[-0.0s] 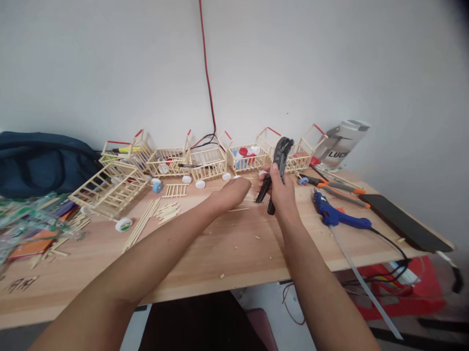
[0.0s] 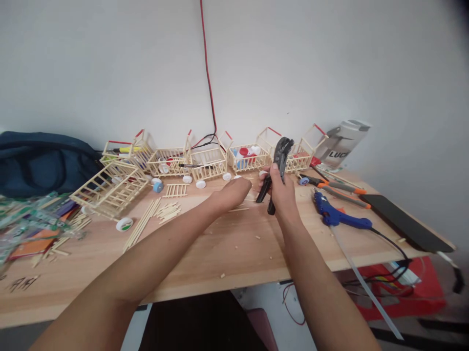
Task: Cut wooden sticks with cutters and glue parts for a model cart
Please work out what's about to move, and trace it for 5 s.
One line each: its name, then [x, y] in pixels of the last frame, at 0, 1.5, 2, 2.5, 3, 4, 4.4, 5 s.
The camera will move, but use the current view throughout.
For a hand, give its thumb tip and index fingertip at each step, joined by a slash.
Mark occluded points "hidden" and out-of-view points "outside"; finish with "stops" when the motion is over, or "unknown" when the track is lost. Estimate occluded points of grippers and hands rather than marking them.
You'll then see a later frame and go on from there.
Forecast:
black cutters: [278, 169] [216, 183] [209, 181] [214, 185] [209, 182] [227, 173] stops
short wooden stick: hidden [211, 203] [204, 205] [201, 201] [204, 208] [215, 197] [212, 198] [206, 191]
left hand: [246, 191]/[247, 197] [214, 207]/[210, 190] [207, 208]/[204, 195] [206, 206]/[198, 197] [209, 211]/[201, 201] [215, 205]/[211, 199] [208, 195]/[213, 197] [207, 196]/[208, 200]
right hand: [273, 163]/[263, 171] [211, 201]/[210, 192] [205, 199]/[204, 192] [220, 199]/[218, 197] [203, 200]/[206, 195] [214, 187]/[218, 183] [215, 186]/[219, 181] [211, 186]/[215, 181]

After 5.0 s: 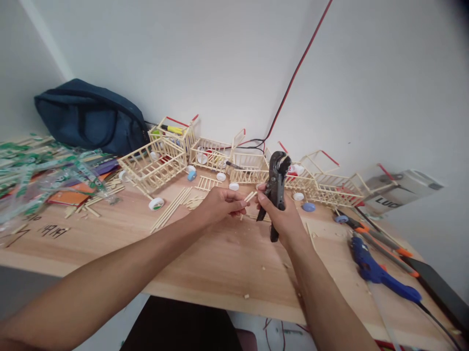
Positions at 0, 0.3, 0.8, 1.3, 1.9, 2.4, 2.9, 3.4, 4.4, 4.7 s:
black cutters: [276, 185] [271, 186] [269, 186] [281, 192] [257, 202] stops
short wooden stick: [250, 197] [250, 200] [248, 201] [239, 192] [240, 177] [243, 186] [245, 188] [243, 187] [246, 189] [249, 189]
left hand: [253, 204]/[250, 208] [252, 206]/[249, 213] [252, 206]/[254, 209] [245, 191]/[243, 196] [243, 181]/[240, 188] [244, 188]/[243, 196] [243, 189]/[244, 197] [236, 192]/[238, 197] [240, 194]/[243, 194] [241, 195]/[246, 194]
right hand: [258, 194]/[258, 189] [253, 199]/[256, 191] [252, 200]/[255, 192] [267, 198]/[263, 195] [257, 216]/[246, 217] [259, 219]/[250, 216] [257, 222]/[254, 219] [255, 219]/[256, 224] stops

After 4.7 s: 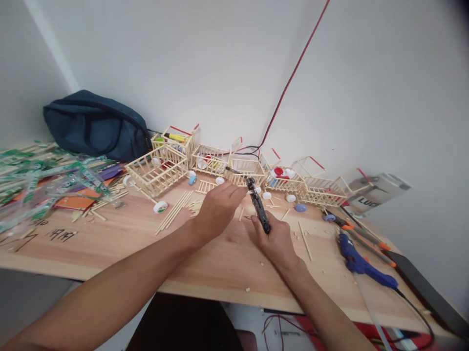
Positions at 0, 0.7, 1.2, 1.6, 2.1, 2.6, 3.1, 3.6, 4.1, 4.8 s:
black cutters: [258, 205] [261, 205] [288, 196] [282, 196] [285, 194] [282, 194] [278, 194] [275, 195] [275, 194] [282, 195]
short wooden stick: [241, 214] [241, 214] [241, 214] [241, 214] [241, 214] [249, 214] [260, 215] [257, 217] [257, 218] [262, 216]
left hand: [241, 196]/[245, 196] [245, 198]/[249, 195] [249, 191]/[248, 195] [197, 198]/[198, 201] [238, 204]/[235, 208] [237, 210]/[239, 215] [269, 218]/[255, 215] [269, 219]/[259, 222] [271, 220]/[257, 223] [274, 226]/[261, 223]
right hand: [253, 217]/[254, 222] [255, 216]/[262, 225] [277, 206]/[280, 224] [274, 207]/[278, 225] [276, 206]/[279, 223] [276, 207]/[276, 221] [264, 209]/[261, 212] [263, 208]/[261, 210] [261, 209]/[259, 209] [265, 207]/[264, 212]

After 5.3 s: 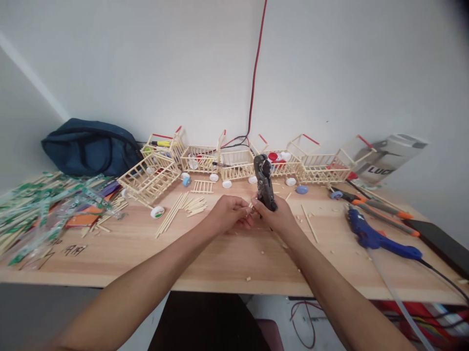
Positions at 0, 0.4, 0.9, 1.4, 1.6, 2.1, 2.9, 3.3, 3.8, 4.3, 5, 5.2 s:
black cutters: [265, 183] [266, 183] [252, 189] [246, 193] [245, 191] [244, 194] [246, 193] [248, 191] [252, 192] [258, 187] [256, 191] [255, 192]
short wooden stick: [250, 207] [240, 187] [229, 176] [228, 183] [228, 183] [230, 186] [230, 182] [234, 182] stops
left hand: [261, 210]/[253, 216] [244, 193]/[240, 200] [225, 181]/[227, 191] [224, 187]/[227, 191] [222, 188]/[228, 189] [223, 192]/[225, 193] [225, 192]/[230, 192] [225, 190]/[234, 188] [231, 189]/[240, 188] [238, 186]/[245, 188] stops
right hand: [254, 200]/[254, 202] [261, 193]/[254, 201] [253, 196]/[244, 202] [245, 199]/[245, 213] [245, 199]/[247, 212] [244, 202]/[256, 220] [247, 204]/[255, 216] [247, 203]/[257, 213] [250, 203]/[262, 216] [261, 196]/[252, 204] [254, 202]/[254, 210] [255, 202]/[255, 211]

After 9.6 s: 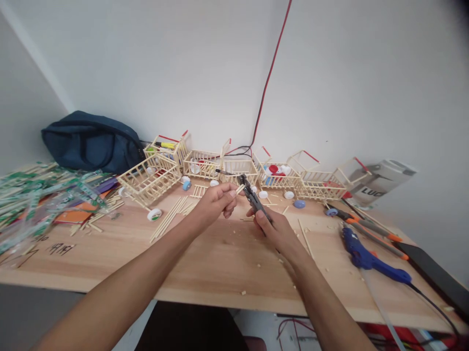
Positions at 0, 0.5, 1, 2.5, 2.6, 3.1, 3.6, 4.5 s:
black cutters: [254, 199] [255, 199] [270, 196] [335, 195] [336, 195] [274, 189] [266, 179] [260, 183]
short wooden stick: hidden hidden hidden hidden hidden [255, 208] [247, 199] [244, 204]
left hand: [241, 192]/[242, 196] [242, 194]/[242, 199] [191, 201]/[193, 205] [270, 198]/[272, 203] [270, 199]/[272, 204] [262, 209]/[256, 213] [245, 211]/[250, 206] [247, 207]/[242, 218]
right hand: [255, 211]/[249, 218] [257, 210]/[255, 225] [274, 201]/[260, 216] [353, 197]/[308, 198] [353, 197]/[308, 197] [258, 202]/[262, 211] [249, 190]/[251, 196] [246, 197]/[250, 206]

